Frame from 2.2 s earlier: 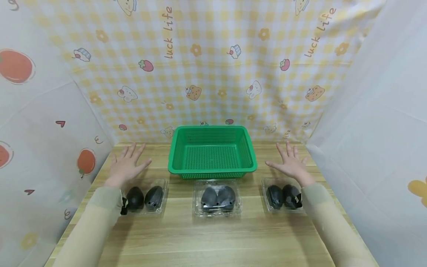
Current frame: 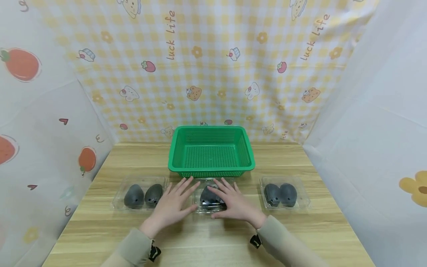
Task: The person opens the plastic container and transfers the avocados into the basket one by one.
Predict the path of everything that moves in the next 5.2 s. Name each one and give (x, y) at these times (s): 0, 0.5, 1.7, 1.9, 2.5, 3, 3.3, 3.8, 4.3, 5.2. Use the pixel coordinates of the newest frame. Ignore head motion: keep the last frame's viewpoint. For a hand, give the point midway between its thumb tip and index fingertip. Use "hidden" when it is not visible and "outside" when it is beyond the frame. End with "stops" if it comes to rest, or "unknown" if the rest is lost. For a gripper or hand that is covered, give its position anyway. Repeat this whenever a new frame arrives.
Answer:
left hand: (196, 195) (202, 203) (202, 207) (200, 205) (194, 203) stops
right hand: (207, 203) (204, 204) (203, 204) (203, 204) stops

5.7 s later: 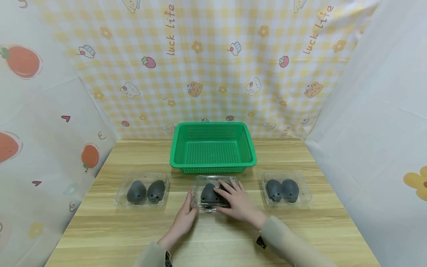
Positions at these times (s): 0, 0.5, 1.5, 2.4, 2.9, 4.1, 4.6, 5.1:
dark avocado: (225, 196) (225, 196) (226, 200) (225, 206) (223, 209) (214, 213) (210, 212) (205, 211)
left hand: (191, 199) (191, 199) (189, 200) (191, 211) (189, 207) (187, 200) (187, 196) unknown
right hand: (213, 200) (219, 201) (221, 195) (223, 186) (226, 183) (231, 184) (236, 185) (245, 191)

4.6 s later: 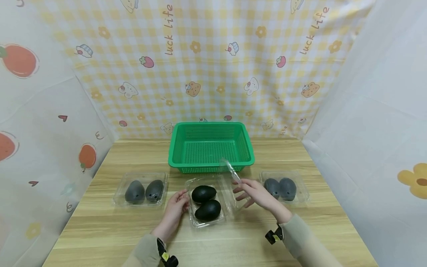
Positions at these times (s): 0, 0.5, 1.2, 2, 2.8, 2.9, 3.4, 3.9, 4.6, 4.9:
dark avocado: (208, 211) (204, 210) (200, 208) stops
right hand: (234, 184) (244, 190) (250, 194) (245, 203) (246, 202) (245, 202) (241, 205) (220, 201) (194, 211) (195, 211)

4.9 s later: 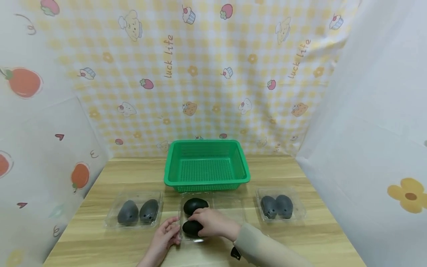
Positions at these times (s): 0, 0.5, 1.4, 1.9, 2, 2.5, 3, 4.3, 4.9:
left hand: (177, 224) (178, 225) (177, 222) (177, 206) stops

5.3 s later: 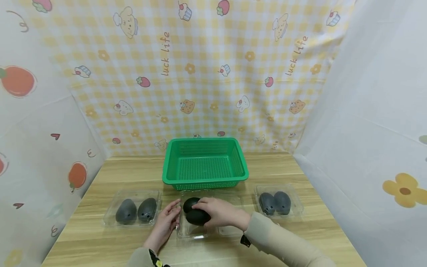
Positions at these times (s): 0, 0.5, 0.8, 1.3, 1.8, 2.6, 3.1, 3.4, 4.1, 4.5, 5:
dark avocado: (199, 217) (200, 213) (202, 209) (205, 204) (207, 201) (211, 196) (212, 190) (212, 187) (215, 179) (216, 174) (217, 167)
right hand: (195, 218) (197, 214) (199, 211) (202, 205) (203, 202) (207, 196) (208, 191) (209, 188) (211, 181) (212, 175) (213, 168)

